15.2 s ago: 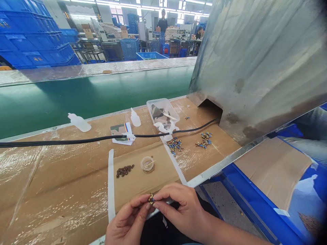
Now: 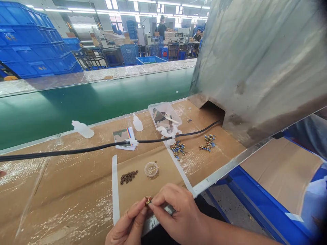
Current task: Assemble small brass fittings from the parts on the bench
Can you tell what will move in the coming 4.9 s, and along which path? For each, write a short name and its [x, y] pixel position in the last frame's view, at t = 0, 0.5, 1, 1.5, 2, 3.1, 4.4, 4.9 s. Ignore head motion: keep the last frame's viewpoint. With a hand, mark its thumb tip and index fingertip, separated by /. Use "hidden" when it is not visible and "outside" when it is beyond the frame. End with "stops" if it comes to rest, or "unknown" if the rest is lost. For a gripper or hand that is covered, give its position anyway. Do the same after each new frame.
small brass fitting with blue stem: [148, 201] [148, 198] [148, 197] [149, 193] [150, 195] stops
right hand: [155, 205]/[156, 214] [154, 202]/[154, 212] [154, 200]/[156, 207] [155, 198]/[156, 204] [156, 197]/[157, 204] [156, 198]/[156, 206] [158, 206]/[153, 211] [158, 209]/[151, 211]

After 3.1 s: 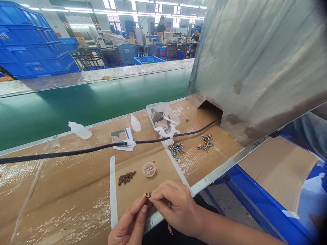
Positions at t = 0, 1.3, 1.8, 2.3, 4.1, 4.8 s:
right hand: [154, 198]/[154, 206] [155, 207]/[150, 211] [156, 210]/[149, 211] [153, 203]/[151, 204] [151, 205]/[153, 205] [197, 148]/[199, 149]

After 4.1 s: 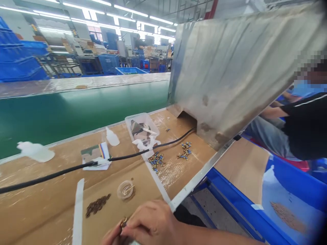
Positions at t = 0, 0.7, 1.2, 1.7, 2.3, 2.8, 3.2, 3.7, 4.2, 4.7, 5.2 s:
small brown ring: hidden hidden hidden [91, 209] [98, 228] [120, 223] [123, 222] stops
thin wooden applicator stick: [129, 189] [129, 189] [129, 189] [129, 189] [129, 189] [129, 189] [129, 189] [128, 190] [128, 191] [130, 189] [130, 202]
right hand: [124, 235]/[128, 234] [177, 158]/[179, 158] [161, 175]/[160, 176] [161, 174]/[160, 176] [161, 174]/[160, 175] [162, 173]/[160, 175] [153, 182]/[150, 182] [134, 190]/[130, 190] [132, 189]/[132, 192] [139, 180]/[140, 186] [141, 189]/[143, 197]

